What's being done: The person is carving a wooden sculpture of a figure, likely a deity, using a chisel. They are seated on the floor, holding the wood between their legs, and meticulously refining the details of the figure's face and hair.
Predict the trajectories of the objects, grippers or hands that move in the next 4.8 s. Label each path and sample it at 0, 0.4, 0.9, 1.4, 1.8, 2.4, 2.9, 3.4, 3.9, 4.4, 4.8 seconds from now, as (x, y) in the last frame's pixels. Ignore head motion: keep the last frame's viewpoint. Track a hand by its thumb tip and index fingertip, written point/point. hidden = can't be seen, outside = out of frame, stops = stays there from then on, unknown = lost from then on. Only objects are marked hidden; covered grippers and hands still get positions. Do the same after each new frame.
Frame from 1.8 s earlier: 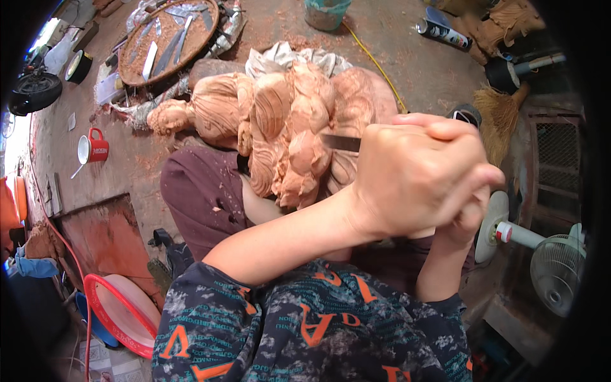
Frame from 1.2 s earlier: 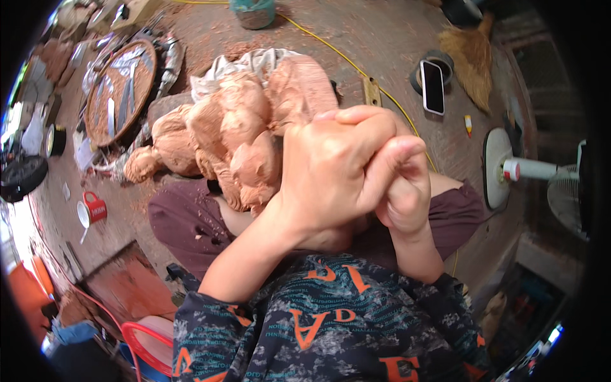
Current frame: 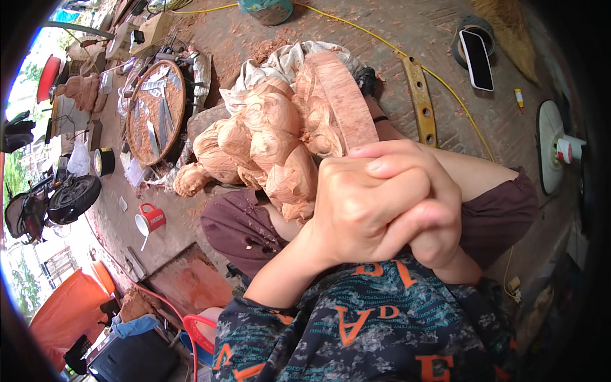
flat metal chisel blade: (319, 162) (311, 156) (327, 183) (312, 203) (346, 277) (266, 253) (310, 249) (273, 256) (297, 117) (301, 100) (284, 100)
left hand: (444, 210)/(409, 207) (449, 190)/(421, 185) (483, 213)/(450, 203) (468, 243)/(442, 219) (326, 283)/(351, 261) (214, 290)/(211, 260) (318, 253)/(322, 239) (299, 227)/(307, 214) (302, 156)/(299, 146) (302, 142)/(303, 131) (304, 138)/(304, 130)
right hand: (397, 209)/(378, 161) (427, 210)/(383, 168) (448, 216)/(408, 198) (452, 281)/(406, 190) (375, 283)/(369, 258) outside (338, 271)/(341, 257) (361, 240)/(363, 223) (318, 155)/(292, 124) (318, 152)/(285, 117) (311, 145)/(282, 121)

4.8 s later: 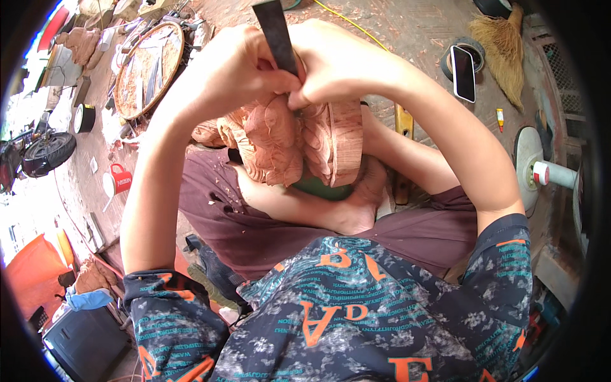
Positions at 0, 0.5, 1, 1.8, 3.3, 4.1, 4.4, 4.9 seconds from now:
flat metal chisel blade: (283, 52) (270, 42) (263, 44) (266, 44) (303, 193) (291, 232) (280, 209) (280, 201)
left hand: (293, 85)/(294, 81) (282, 76)/(281, 73) (276, 79)/(276, 76) (287, 73)/(277, 79) (312, 182)/(311, 165) (297, 193)/(305, 174) (290, 183)/(296, 165) (298, 167)/(299, 158)
right hand: (297, 97)/(275, 72) (290, 91)/(270, 68) (290, 94)/(267, 71) (288, 90)/(258, 71) (315, 178)/(302, 148) (320, 184)/(301, 153) (315, 196)/(307, 155) (307, 208)/(302, 155)

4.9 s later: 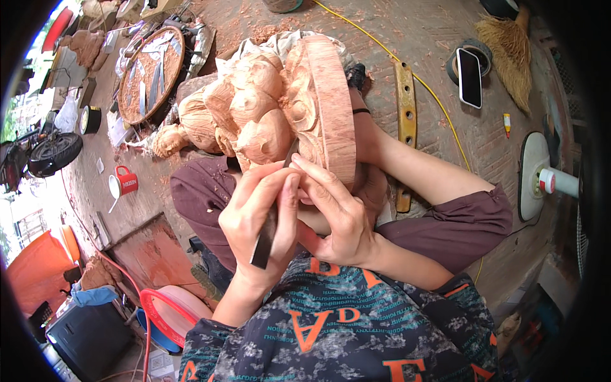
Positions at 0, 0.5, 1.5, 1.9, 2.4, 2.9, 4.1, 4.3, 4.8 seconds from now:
flat metal chisel blade: (273, 212) (255, 210) (239, 193) (239, 186) (236, 215) (255, 217) (240, 201) (250, 218) (269, 213)
left hand: (290, 179)/(292, 170) (288, 170)/(289, 161) (282, 155)/(283, 149) (282, 148)/(283, 145) (274, 171)/(274, 163) (284, 173)/(287, 164) (280, 162)/(282, 156) (283, 173)/(285, 163) (290, 167)/(292, 160)
right hand: (302, 217)/(296, 167) (291, 220)/(290, 165) (277, 239)/(281, 162) (277, 239)/(284, 155) (280, 241)/(280, 172) (288, 238)/(288, 174) (277, 252)/(283, 170) (281, 253)/(289, 177) (286, 252)/(291, 171)

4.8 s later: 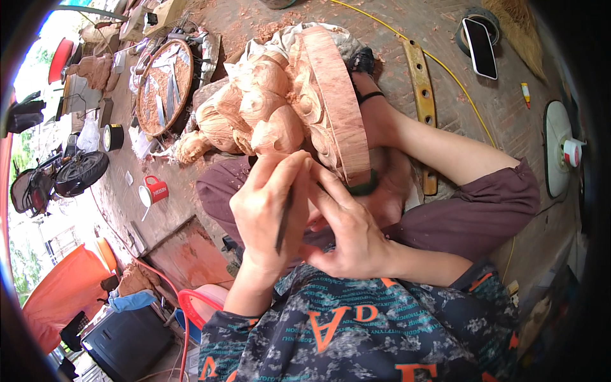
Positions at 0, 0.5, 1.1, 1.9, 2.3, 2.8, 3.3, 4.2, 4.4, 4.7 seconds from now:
flat metal chisel blade: (287, 210) (288, 237) (298, 225) (307, 251) (326, 143) (312, 137) (302, 125) (303, 134) (305, 117) (298, 114)
left hand: (302, 164)/(304, 157) (308, 192)/(309, 176) (305, 184)/(308, 171) (322, 208)/(322, 197) (425, 140)/(380, 95) (357, 101)/(311, 93) (331, 79)/(282, 75) (329, 72)/(290, 63) (323, 52)/(281, 43) (310, 46)/(269, 39)
right hand: (309, 246)/(305, 167) (324, 251)/(310, 188) (320, 241)/(307, 179) (335, 195)/(322, 174) (336, 135)/(339, 128) (338, 130)/(338, 122) (334, 127)/(332, 117) (323, 129)/(319, 118) stops

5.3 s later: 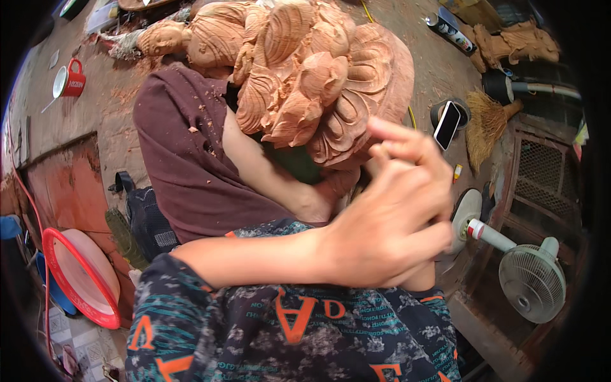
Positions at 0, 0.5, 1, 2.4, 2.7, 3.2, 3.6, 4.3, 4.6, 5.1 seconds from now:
flat metal chisel blade: (346, 124) (323, 161) (305, 170) (313, 177) (312, 174) (321, 183) (306, 166) (313, 179) (308, 171) (313, 178)
left hand: (431, 248)/(434, 231) (305, 187)/(337, 172) (318, 160)/(332, 140) (329, 157)/(335, 146) (329, 158)/(332, 144) (333, 168)/(338, 153) (325, 156)/(331, 145) (325, 162)/(335, 145) (319, 160)/(331, 143) (324, 163)/(334, 145)
right hand: (380, 160)/(387, 147) (307, 223)/(320, 220) (327, 171)/(306, 175) (317, 168)/(313, 145) (316, 166)/(312, 145) (322, 175)/(322, 158) (312, 165)/(312, 149) (321, 165)/(315, 144) (319, 159)/(311, 139) (322, 163)/(314, 143)

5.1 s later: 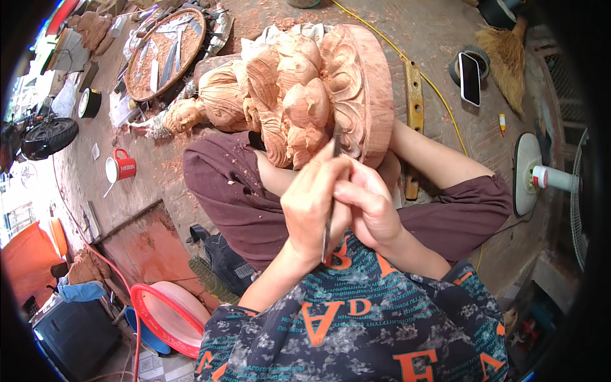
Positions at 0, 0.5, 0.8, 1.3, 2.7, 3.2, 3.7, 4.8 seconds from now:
flat metal chisel blade: (331, 194) (331, 195) (326, 190) (321, 191) (313, 169) (326, 185) (336, 183) (340, 198)
left hand: (339, 176)/(340, 158) (341, 179)/(344, 160) (336, 172)/(340, 152) (334, 176)/(338, 158) (332, 172)/(341, 151) (336, 172)/(337, 159) (345, 173)/(343, 154) (352, 185)/(350, 166)
right hand: (333, 179)/(321, 164) (333, 182)/(323, 165) (331, 173)/(317, 158) (328, 171)/(313, 157) (326, 163)/(311, 149) (326, 187)/(319, 170) (339, 177)/(329, 162) (357, 192)/(353, 178)

